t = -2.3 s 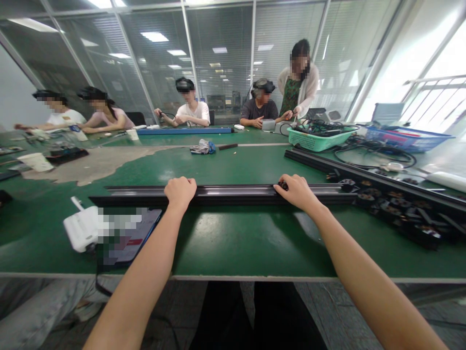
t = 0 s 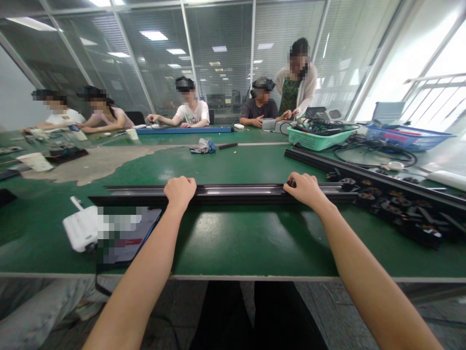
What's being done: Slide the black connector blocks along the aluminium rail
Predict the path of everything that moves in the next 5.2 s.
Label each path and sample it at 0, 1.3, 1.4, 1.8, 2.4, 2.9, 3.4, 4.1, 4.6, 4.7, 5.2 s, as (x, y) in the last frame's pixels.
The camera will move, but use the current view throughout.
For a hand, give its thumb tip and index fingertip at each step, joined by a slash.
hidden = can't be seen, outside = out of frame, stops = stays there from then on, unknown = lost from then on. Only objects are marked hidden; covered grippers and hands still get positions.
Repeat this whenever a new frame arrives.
black connector block: (292, 183) (296, 182) (297, 182) (299, 183) (300, 183) (301, 183) (303, 183) (305, 183) (306, 184) stops
right hand: (286, 184)/(289, 184) (290, 184)/(294, 184) (290, 184)/(295, 184) (290, 186)/(299, 185) (291, 185)/(301, 184) (293, 184)/(303, 184) (294, 184)/(304, 183) (295, 185)/(306, 184) (297, 185)/(309, 184) stops

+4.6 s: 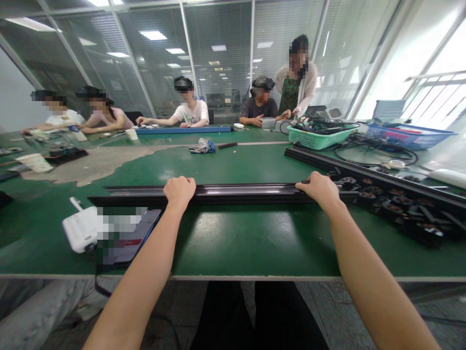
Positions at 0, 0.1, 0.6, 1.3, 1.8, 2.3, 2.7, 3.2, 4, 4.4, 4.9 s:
black connector block: (307, 183) (307, 183) (309, 183) (308, 182) (312, 183) (316, 183) (317, 182) (320, 183) (324, 181) (327, 181) (329, 181)
right hand: (297, 184)/(309, 183) (298, 184)/(309, 183) (299, 184)/(311, 184) (300, 186)/(310, 186) (302, 185)/(309, 186) (306, 184)/(313, 185) (308, 184)/(315, 185) (311, 184)/(317, 184) (315, 183)/(321, 185) (317, 183)/(324, 184) (318, 184)/(325, 184)

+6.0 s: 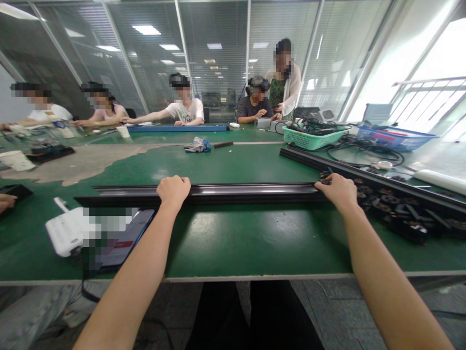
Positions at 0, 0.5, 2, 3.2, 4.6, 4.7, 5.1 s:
black connector block: (326, 181) hidden (340, 182) (359, 183) hidden hidden hidden
left hand: (183, 179)/(178, 184) (182, 180)/(177, 184) (182, 180)/(177, 184) (182, 180)/(178, 184) (176, 180)/(174, 185) (176, 180)/(173, 185) (172, 181)/(172, 185)

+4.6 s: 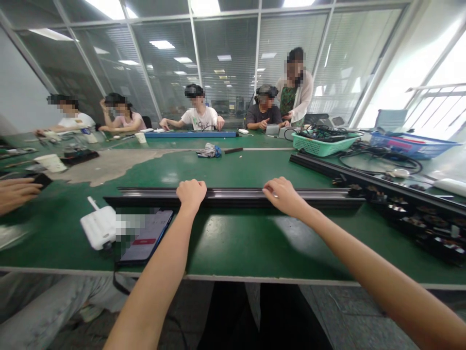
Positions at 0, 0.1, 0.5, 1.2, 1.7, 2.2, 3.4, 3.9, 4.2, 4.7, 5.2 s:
black connector block: hidden hidden hidden (204, 194) (204, 193) (211, 191) (216, 192) (219, 191) (221, 191) (224, 191) (226, 191)
right hand: (265, 191)/(265, 191) (242, 195)/(243, 195) (201, 203)/(204, 194) (201, 200)/(206, 194) (197, 195)/(203, 189) (206, 194)/(211, 191) (211, 195)/(217, 191) (212, 195)/(218, 192) (215, 194)/(221, 193) (218, 194)/(223, 193) (219, 194)/(225, 193)

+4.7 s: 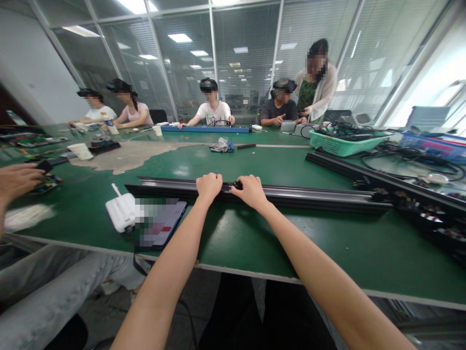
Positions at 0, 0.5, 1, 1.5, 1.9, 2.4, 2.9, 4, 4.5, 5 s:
black connector block: (238, 185) (240, 185) (241, 185) (244, 185) (245, 183) (246, 183) (250, 184) (254, 183) stops
right hand: (233, 187)/(238, 187) (234, 188)/(239, 187) (236, 187)/(241, 187) (238, 187)/(244, 186) (239, 188)/(244, 186) (240, 189)/(245, 186) (244, 189)/(250, 186) (250, 189)/(254, 185) stops

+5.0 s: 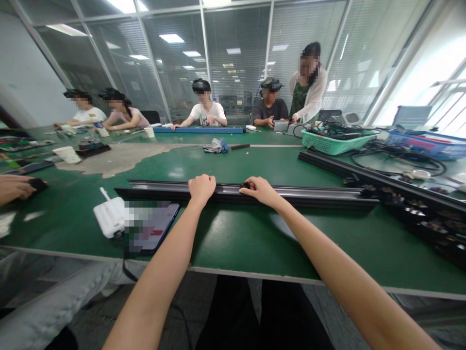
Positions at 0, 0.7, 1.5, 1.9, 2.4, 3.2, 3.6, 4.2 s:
black connector block: (247, 185) (251, 185) (255, 185) (256, 185) (258, 185) (260, 185) stops
right hand: (240, 191)/(245, 188) (244, 190)/(249, 189) (248, 189)/(253, 189) (250, 188)/(254, 189) (252, 188)/(256, 188) (255, 189)/(259, 187) stops

